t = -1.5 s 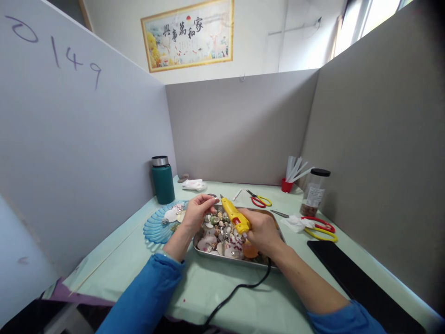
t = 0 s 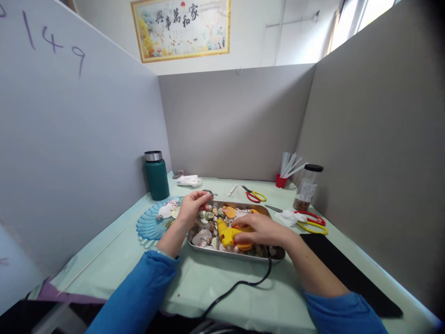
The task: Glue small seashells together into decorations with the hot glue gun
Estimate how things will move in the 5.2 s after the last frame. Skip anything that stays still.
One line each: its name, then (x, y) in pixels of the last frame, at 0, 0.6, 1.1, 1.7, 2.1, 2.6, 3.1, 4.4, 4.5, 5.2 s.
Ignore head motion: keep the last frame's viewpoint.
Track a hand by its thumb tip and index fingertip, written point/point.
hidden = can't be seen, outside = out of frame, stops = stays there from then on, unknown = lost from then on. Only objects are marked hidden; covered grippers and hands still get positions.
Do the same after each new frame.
small pale seashell: (211, 196) (216, 202) (215, 201) (218, 202) (220, 202) (222, 200) (224, 201) (225, 202) stops
small speckled seashell: hidden (237, 218) (237, 205) (237, 200) (239, 197) (231, 198) (228, 199) (228, 201) (228, 200) (229, 204)
left hand: (210, 195)/(210, 196) (217, 200)/(215, 201) (218, 200)/(215, 201) (220, 202)/(218, 202) (222, 203)/(219, 203) (221, 200)/(218, 201) (221, 202)/(219, 202) (225, 205)/(221, 202) (225, 206)/(221, 202) (229, 211)/(226, 202)
right hand: (238, 234)/(232, 226) (243, 224)/(236, 221) (239, 210)/(235, 208) (239, 195)/(238, 199) (238, 195)/(239, 199) (236, 197)/(236, 196) (232, 202)/(231, 200) (230, 202)/(231, 200) (231, 200)/(232, 198) (231, 204)/(228, 201)

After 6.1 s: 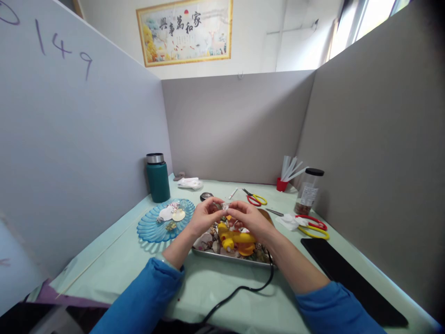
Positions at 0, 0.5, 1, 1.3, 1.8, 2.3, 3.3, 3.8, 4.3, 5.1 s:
right hand: (228, 210)/(228, 211) (228, 209)/(229, 208) (233, 205)/(231, 206) (234, 206)/(231, 208) (234, 208)/(231, 210) (233, 208)/(232, 211) (243, 195)/(237, 194) (182, 275)/(184, 270) (227, 212)/(228, 207) (229, 212)/(228, 211)

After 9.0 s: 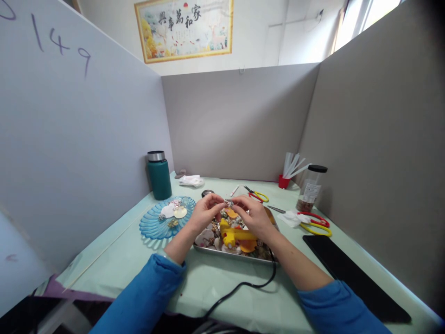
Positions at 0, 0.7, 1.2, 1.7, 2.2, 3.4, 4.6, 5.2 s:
small pale seashell: (227, 202) (227, 205) (227, 205) (227, 204) (226, 205) (227, 208) (162, 202) (161, 209)
small speckled seashell: (229, 203) (229, 206) (229, 205) (228, 205) (229, 206) (228, 208) (163, 202) (162, 210)
left hand: (227, 205)/(224, 203) (227, 206)/(224, 206) (227, 207)/(225, 202) (228, 208)/(229, 202) (229, 209)/(226, 205) (230, 211)/(228, 208) (162, 204)/(162, 201) (161, 209)/(161, 209)

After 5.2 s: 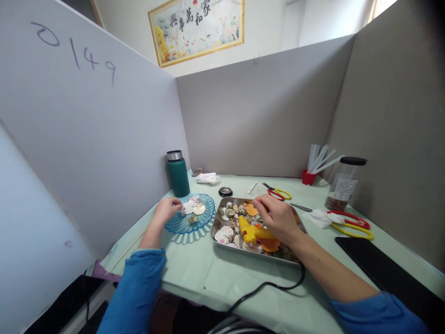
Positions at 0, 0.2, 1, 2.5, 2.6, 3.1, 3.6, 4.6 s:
yellow hot glue gun: (251, 232) (251, 232) (251, 232) (262, 221) (263, 223) (262, 222) (264, 223) (260, 224)
tiny white seashell: hidden hidden hidden hidden hidden hidden (240, 217) (248, 210)
left hand: (182, 205)/(181, 205) (181, 202)/(180, 206) (181, 204)/(183, 204) (235, 217)/(239, 219) (235, 219)/(240, 221) (237, 224)/(238, 226) (240, 217)/(242, 220) (249, 209)/(249, 212)
right hand: (256, 202)/(254, 207) (256, 202)/(254, 207) (256, 203)/(254, 208) (273, 232)/(274, 222) (271, 232)/(275, 222) (268, 223)/(273, 219) (267, 211)/(270, 213) (256, 211)/(253, 213)

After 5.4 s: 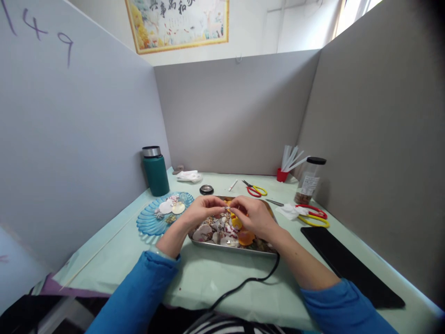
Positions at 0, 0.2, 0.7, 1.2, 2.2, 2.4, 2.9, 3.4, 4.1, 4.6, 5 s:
yellow hot glue gun: (236, 221) (236, 221) (239, 218) (242, 201) (239, 193) stops
tiny white seashell: (227, 208) (227, 207) (218, 200) (214, 197) (210, 193) stops
left hand: (227, 210)/(227, 208) (226, 209)/(227, 207) (219, 202)/(217, 202) (215, 198)/(214, 199) (209, 195)/(212, 194) stops
right hand: (233, 209)/(231, 210) (232, 208)/(232, 210) (246, 228)/(248, 216) (247, 207)/(246, 208) (234, 205)/(233, 207) stops

